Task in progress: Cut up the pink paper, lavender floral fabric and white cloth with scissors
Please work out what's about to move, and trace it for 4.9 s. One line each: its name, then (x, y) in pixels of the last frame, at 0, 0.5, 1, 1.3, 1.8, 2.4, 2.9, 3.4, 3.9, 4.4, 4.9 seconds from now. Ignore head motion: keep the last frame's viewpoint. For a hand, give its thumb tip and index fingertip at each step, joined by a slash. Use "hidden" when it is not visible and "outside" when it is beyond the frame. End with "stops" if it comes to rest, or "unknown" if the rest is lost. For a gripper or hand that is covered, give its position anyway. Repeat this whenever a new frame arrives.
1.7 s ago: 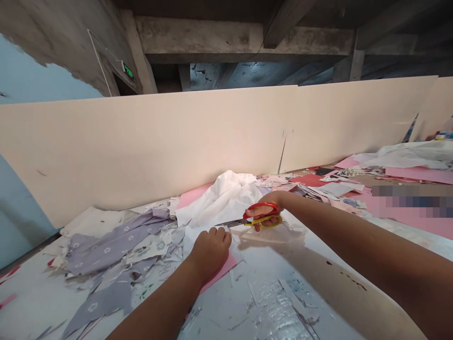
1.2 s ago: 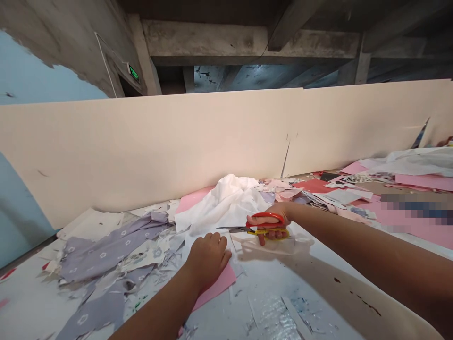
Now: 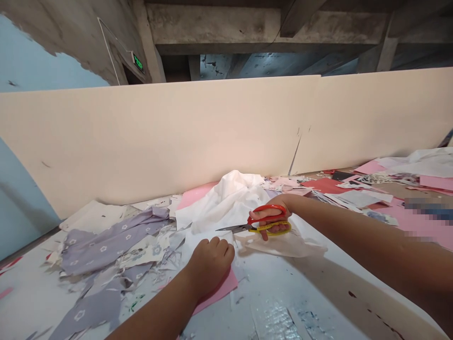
red and yellow scissors: (259, 223) (259, 221) (258, 223) (259, 225) (258, 228) (251, 227) (246, 227) (242, 228) (242, 228) (239, 228) (235, 229)
left hand: (216, 253)/(224, 258) (216, 254)/(223, 259) (216, 254)/(223, 260) (216, 255)/(223, 260) (217, 256)/(224, 263) (218, 256)/(224, 263) (217, 255)/(223, 262) (218, 254)/(223, 262) (201, 228)/(201, 235) (189, 234)/(190, 239) (183, 231)/(184, 237)
right hand: (248, 213)/(268, 242) (248, 212)/(268, 240) (246, 220)/(266, 240) (252, 228)/(269, 242) (246, 229)/(268, 248) (243, 235)/(262, 243) (236, 234)/(257, 238) (235, 237)/(252, 243) (235, 238)/(255, 241) (231, 236)/(251, 241) (227, 237)/(248, 240)

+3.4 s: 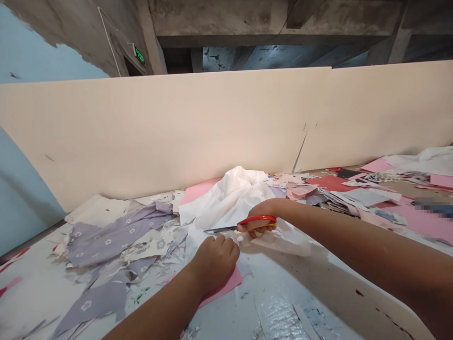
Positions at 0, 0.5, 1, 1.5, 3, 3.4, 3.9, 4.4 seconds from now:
red and yellow scissors: (247, 225) (247, 225) (244, 224) (240, 225) (231, 229) (231, 228) stops
small white cloth piece: hidden (216, 247) (210, 247) (208, 246) (201, 248) (200, 246) (200, 246) (194, 246)
left hand: (223, 250)/(228, 258) (205, 223)/(205, 231) (193, 229)/(193, 234) (187, 227)/(188, 233) (184, 238)/(180, 241) (185, 237)/(180, 241) (181, 238)/(178, 240) (185, 237)/(181, 233)
right hand: (239, 234)/(256, 240) (240, 234)/(260, 238) (235, 232)/(256, 237) (232, 233)/(253, 237) (223, 237)/(242, 238) (221, 238)/(239, 242) (221, 233)/(241, 244) (216, 230)/(236, 245)

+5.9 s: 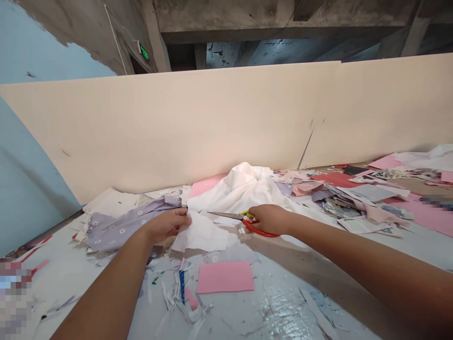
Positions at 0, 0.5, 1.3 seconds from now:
red and yellow scissors: (247, 221) (249, 211) (252, 193)
small white cloth piece: (201, 233) (209, 227) (222, 206)
left hand: (193, 222)/(193, 219) (192, 208)/(193, 208) (219, 205)/(234, 237)

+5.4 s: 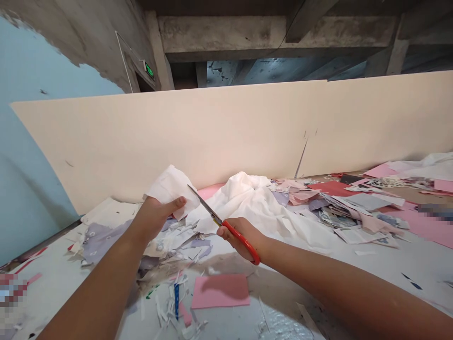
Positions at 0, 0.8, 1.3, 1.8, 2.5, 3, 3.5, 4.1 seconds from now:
small white cloth piece: (174, 189) (173, 189) (183, 194) (187, 197) (186, 197) (188, 206) (192, 209) (196, 208)
left hand: (186, 198)/(171, 209) (189, 203)/(177, 212) (197, 211)/(190, 210) (197, 214)/(192, 215) (197, 215)/(189, 217) (184, 193)/(184, 201) (194, 197)/(192, 204) (200, 205)/(199, 209)
right hand: (215, 230)/(230, 240) (219, 226)/(220, 245) (221, 221)/(219, 242) (220, 221)/(220, 241) (217, 221)/(224, 239) (216, 228)/(223, 237) (221, 223)/(218, 243) (221, 215)/(220, 241)

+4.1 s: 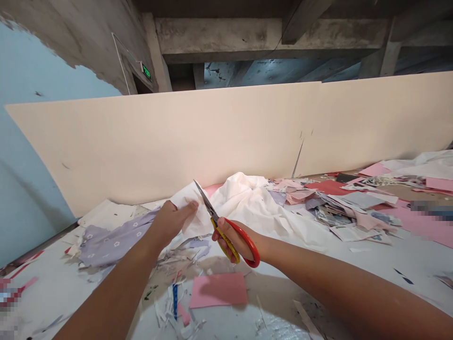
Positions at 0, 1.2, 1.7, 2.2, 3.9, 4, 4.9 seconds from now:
red and yellow scissors: (223, 227) hidden (223, 225) (223, 233) (225, 225) (225, 225) (232, 215)
small white cloth piece: (194, 209) (194, 207) (191, 210) (191, 208) (196, 206) (196, 206) (193, 199)
left hand: (197, 205)/(197, 210) (200, 208)/(200, 210) (177, 188)/(185, 194) (188, 196)/(186, 194) (193, 197)/(193, 197) stops

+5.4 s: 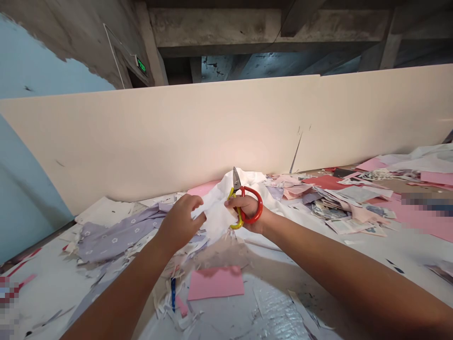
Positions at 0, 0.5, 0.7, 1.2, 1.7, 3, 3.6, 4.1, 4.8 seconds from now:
red and yellow scissors: (241, 198) (236, 199) (235, 200) (233, 206) (242, 200) (216, 226) stops
small white cloth piece: (214, 212) (214, 215) (213, 216) (216, 224) (220, 223) (170, 189) (177, 189) (175, 188) (174, 187)
left hand: (203, 212)/(203, 208) (203, 198)/(217, 210) (209, 207)/(207, 205) (219, 226)/(217, 230) (208, 207)/(209, 215) (177, 190)/(171, 188) (188, 195)/(181, 193) (186, 194)/(180, 191) (184, 194)/(178, 192)
right hand: (227, 206)/(235, 206) (222, 213)/(231, 209) (221, 213)/(230, 210) (213, 221)/(222, 221) (227, 206)/(234, 209) (210, 223)/(211, 242) (211, 220)/(213, 241) (211, 220)/(213, 241) (210, 222)/(216, 244)

